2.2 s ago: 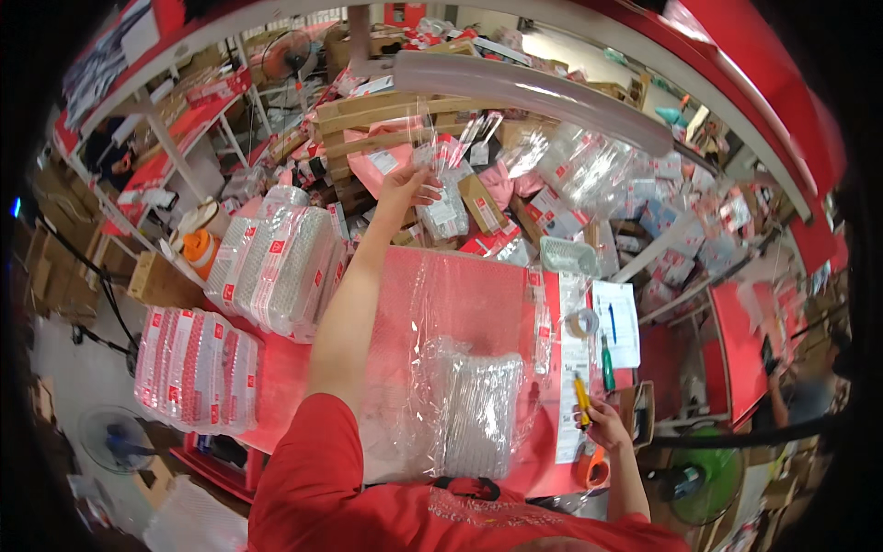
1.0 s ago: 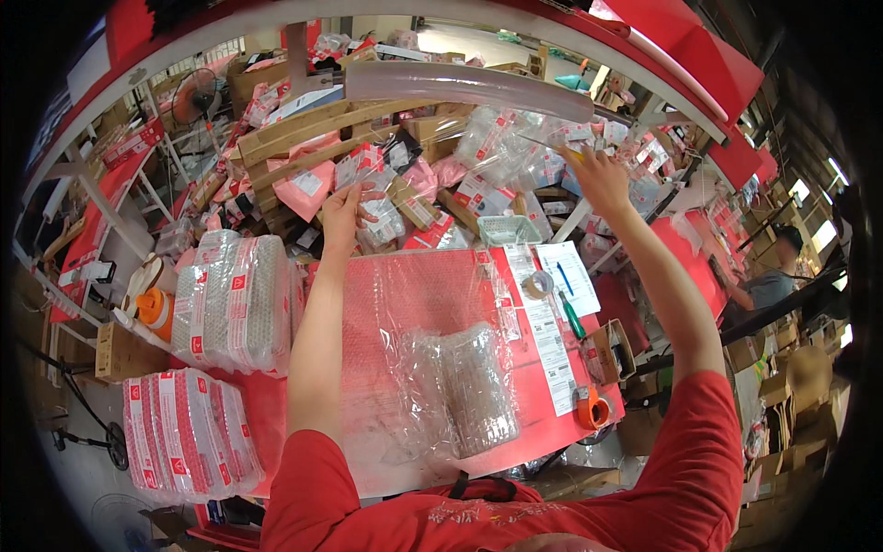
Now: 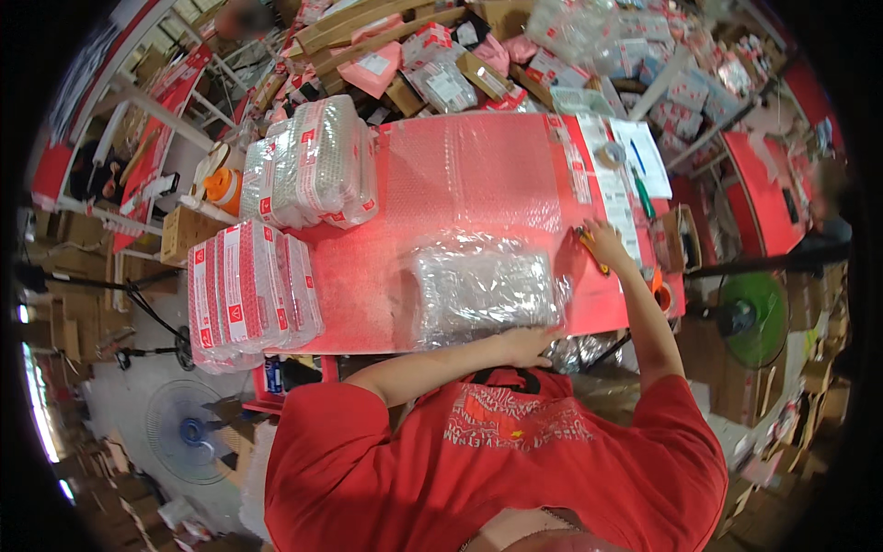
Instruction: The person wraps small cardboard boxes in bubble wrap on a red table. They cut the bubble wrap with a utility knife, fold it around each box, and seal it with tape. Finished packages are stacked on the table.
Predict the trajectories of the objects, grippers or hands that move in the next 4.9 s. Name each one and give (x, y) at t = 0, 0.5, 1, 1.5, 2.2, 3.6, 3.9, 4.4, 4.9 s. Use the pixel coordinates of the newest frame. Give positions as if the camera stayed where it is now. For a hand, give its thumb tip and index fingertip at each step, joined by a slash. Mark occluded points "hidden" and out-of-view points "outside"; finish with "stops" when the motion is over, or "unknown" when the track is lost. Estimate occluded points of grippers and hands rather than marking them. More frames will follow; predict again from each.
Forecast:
small box wrapped in bubble wrap and film: (486, 293) (469, 289) (495, 296) (479, 298) (479, 299) (481, 275) (450, 284) (493, 294) (494, 288)
orange tape dispenser: (660, 293) (660, 293) (660, 293) (660, 290) (527, 309) (495, 262) (614, 312) (599, 239) (557, 289)
left hand: (549, 365)/(560, 328) (451, 256)/(416, 227) (508, 310)/(499, 254) (488, 331)/(512, 271) (458, 274)/(466, 283) (429, 229)/(424, 224) (396, 226)/(399, 228) (440, 310)/(441, 291) (409, 268)/(406, 267)
right hand: (589, 234)/(584, 212) (529, 297)/(544, 259) (546, 306)/(545, 277) (630, 288)/(645, 284) (536, 332)/(540, 287) (497, 301)/(483, 256) (612, 324)/(605, 287) (594, 260)/(600, 222) (556, 313)/(546, 266)

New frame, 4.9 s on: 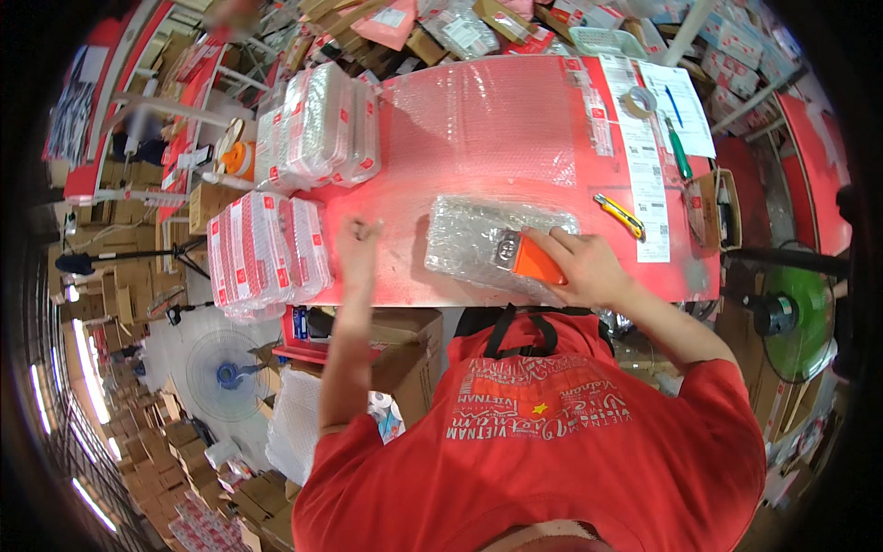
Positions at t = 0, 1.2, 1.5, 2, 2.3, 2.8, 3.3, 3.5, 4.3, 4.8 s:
small box wrapped in bubble wrap and film: (499, 246) (480, 247) (443, 227) (488, 252) (461, 248) (474, 274) (306, 221) (316, 148) (143, 216) (215, 220)
orange tape dispenser: (534, 258) (636, 287) (543, 266) (586, 301) (577, 266) (564, 223) stops
brown printed cardboard box: (211, 204) (211, 204) (211, 204) (211, 204) (211, 204) (211, 204) (211, 204) (211, 204) (149, 291) (194, 321)
left hand: (397, 227)/(397, 225) (424, 208)/(419, 205) (404, 214)/(427, 212) (437, 192)/(435, 201) (412, 183)/(432, 200) (391, 233)/(407, 237) (208, 253)/(214, 236) (154, 239)/(166, 215) (144, 322)/(140, 342) (184, 366)/(184, 374)
right hand: (537, 284)/(522, 231) (629, 316)/(622, 257) (556, 295)/(557, 243) (589, 322)/(589, 268) (531, 295)/(538, 271) (556, 246)/(545, 216) (365, 224)/(374, 150) (326, 164)/(373, 88) (141, 215)/(108, 196) (208, 228)/(187, 209)

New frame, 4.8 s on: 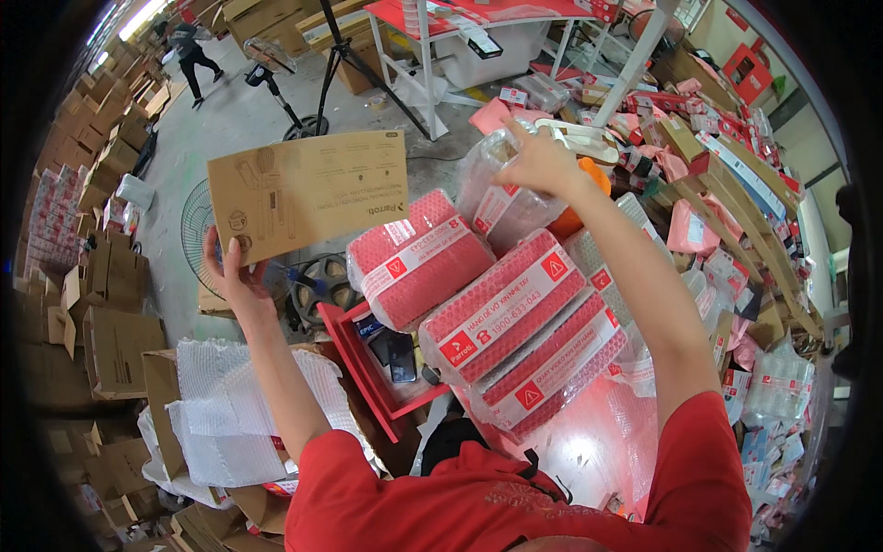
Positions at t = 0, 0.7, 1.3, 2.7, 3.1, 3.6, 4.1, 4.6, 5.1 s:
small box wrapped in bubble wrap and film: (508, 186) (515, 188) (521, 183) (541, 178) stops
orange tape dispenser: (617, 511) (617, 511) (617, 511) (617, 511) (617, 511) (614, 507) outside stops
brown printed cardboard box: (309, 193) (309, 255) (278, 326) (565, 521) (550, 522) (551, 510) (551, 510) (550, 510) outside
bubble wrap sheet: (241, 414) (241, 414) (241, 414) (269, 395) (403, 473) (664, 536) (652, 486) (679, 466) (600, 464)
left hand: (232, 239)/(212, 229) (222, 334)/(231, 307) (220, 426)/(223, 394) (355, 379)/(339, 367) (432, 470)/(436, 453) (676, 509)/(670, 504) (627, 484)/(632, 473) (688, 432)/(693, 420) (544, 499)/(564, 500)
right hand: (499, 186)/(505, 118) (499, 180)/(517, 123) (505, 180)/(525, 121) (576, 549)/(606, 541) outside/(583, 545) (594, 513)/(603, 508) outside (528, 533)/(573, 506) outside

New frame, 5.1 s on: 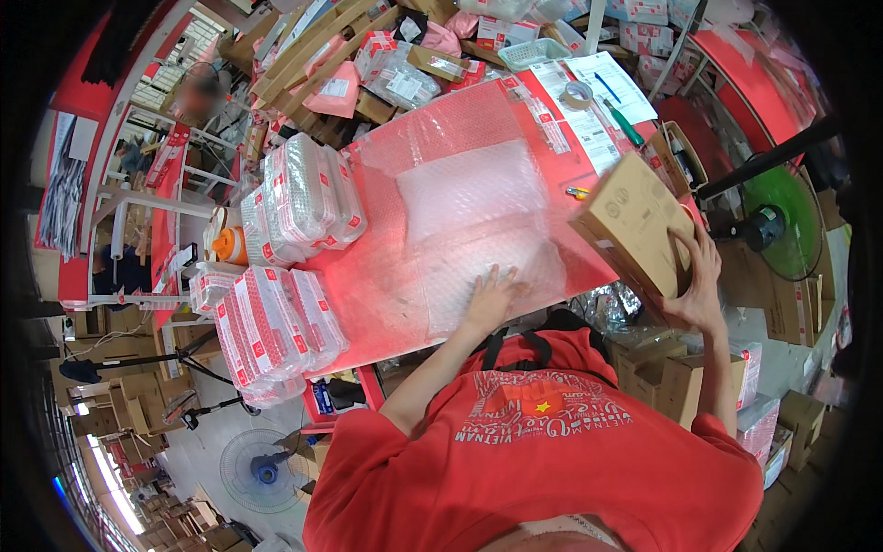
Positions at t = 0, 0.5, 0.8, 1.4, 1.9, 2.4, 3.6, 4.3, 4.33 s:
brown printed cardboard box: (635, 228) (485, 193) (487, 100) (515, 271) (513, 251) (485, 256) (491, 304) stops
bubble wrap sheet: (479, 235) (489, 242) (490, 243) (488, 249) (482, 196) (482, 213) (482, 281) (490, 297) (489, 298)
left hand: (508, 305)/(520, 281) (511, 318)/(530, 297) (522, 321)/(527, 293) (427, 181)/(428, 174) (484, 313)/(486, 300) (481, 336)/(488, 318) (471, 257)/(462, 258) (491, 287)/(485, 280) (490, 287)/(482, 279)
right hand: (655, 299)/(667, 234) (527, 220)/(492, 180) (520, 141)/(500, 94) (551, 310)/(519, 266) (545, 291)/(519, 243) (521, 284)/(487, 246) (482, 289)/(507, 274) (492, 272)/(477, 258) (493, 273)/(481, 260)

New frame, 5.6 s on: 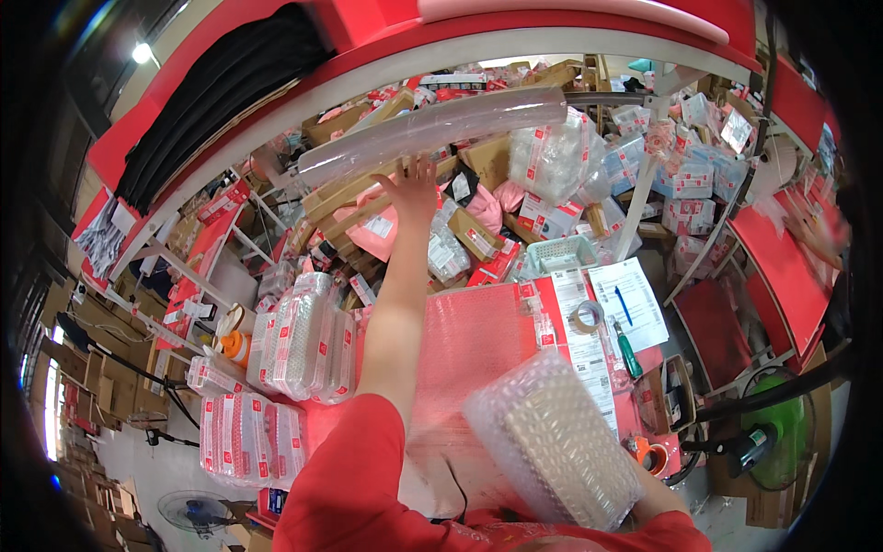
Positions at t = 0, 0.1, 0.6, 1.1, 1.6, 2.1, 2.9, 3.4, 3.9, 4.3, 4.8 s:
brown printed cardboard box: (563, 444) (580, 431) (639, 359) (704, 280) (434, 330) (458, 449) (454, 423) (472, 486) (469, 468) (468, 419) (472, 407)
bubble wrap sheet: (552, 439) (571, 425) (635, 356) (704, 273) (447, 319) (464, 441) (459, 417) (464, 483) (463, 467) (471, 418) (472, 406)
roll of clear stretch film: (430, 128) (429, 129) (427, 127) (431, 128) (399, 143) (374, 157) (330, 186) (368, 165) stops
clear stretch film sheet: hidden hidden (429, 199) (461, 190) (461, 247) (450, 309) (442, 307) (438, 341) (435, 351) (453, 340) (459, 325)
left hand: (373, 174)/(402, 155) (375, 163)/(398, 145) (397, 241)/(414, 228) (436, 237)/(444, 224) (449, 436)/(465, 431) (437, 493)/(450, 495) (437, 479)/(446, 473) (450, 526)/(467, 507) (455, 486)/(466, 455) (466, 388)/(467, 372) (466, 426)/(467, 397)
right hand: (553, 450)/(546, 454) (569, 436)/(560, 439) (643, 367)/(640, 357) (705, 346)/(716, 332) (437, 359)/(424, 346) (455, 479)/(461, 448) (437, 397)/(467, 390) (445, 459)/(453, 455) (482, 435)/(484, 427) (470, 420)/(478, 395) (477, 384)/(479, 373)

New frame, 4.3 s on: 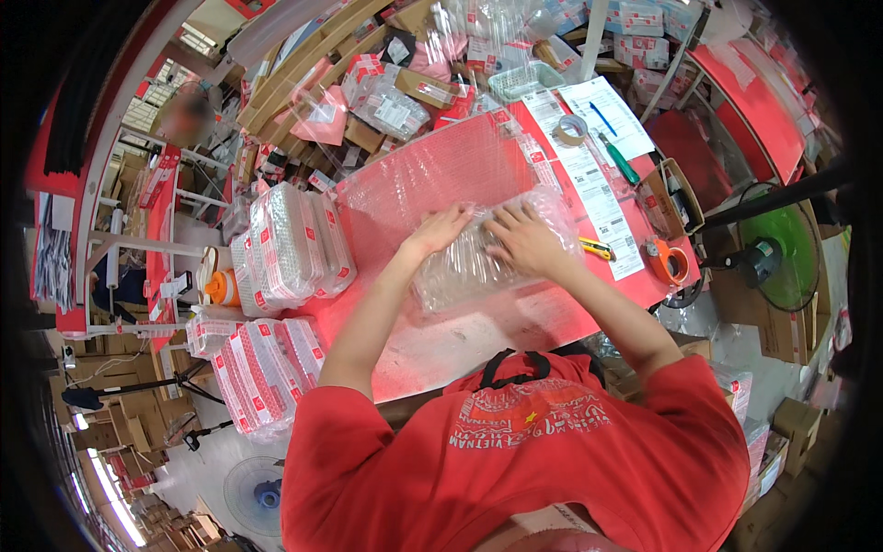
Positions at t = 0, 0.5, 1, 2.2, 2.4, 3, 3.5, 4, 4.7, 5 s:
yellow utility knife: (593, 248) (593, 248) (593, 248) (593, 248) (593, 248) (593, 248) (575, 243) (619, 144) outside (564, 3)
brown printed cardboard box: (483, 257) (484, 238) (467, 197) (481, 230) (485, 269) (492, 253) (494, 269) (489, 263) stops
bubble wrap sheet: (486, 254) (484, 237) (470, 194) (480, 222) (485, 264) (491, 250) (494, 269) (489, 263) stops
clear stretch film sheet: (441, 179) (443, 163) (435, 134) (429, 121) (433, 141) (445, 157) (452, 168) (452, 168) (449, 145) (474, 207)
left hand: (471, 224)/(466, 208) (485, 261)/(476, 230) (459, 169)/(456, 168) (455, 246)/(448, 204) (439, 239)/(467, 232) (392, 263)/(433, 264) (504, 226)/(480, 189) (344, 121)/(306, 118) (323, 92)/(340, 85) (395, 132)/(419, 129)
right hand: (489, 251)/(488, 223) (481, 215)/(479, 205) (500, 222)/(462, 183) (606, 224)/(600, 198) (560, 248)/(531, 258) (541, 231)/(524, 232) (566, 234)/(576, 225) (613, 162)/(609, 138) outside (580, 20)/(571, 8)

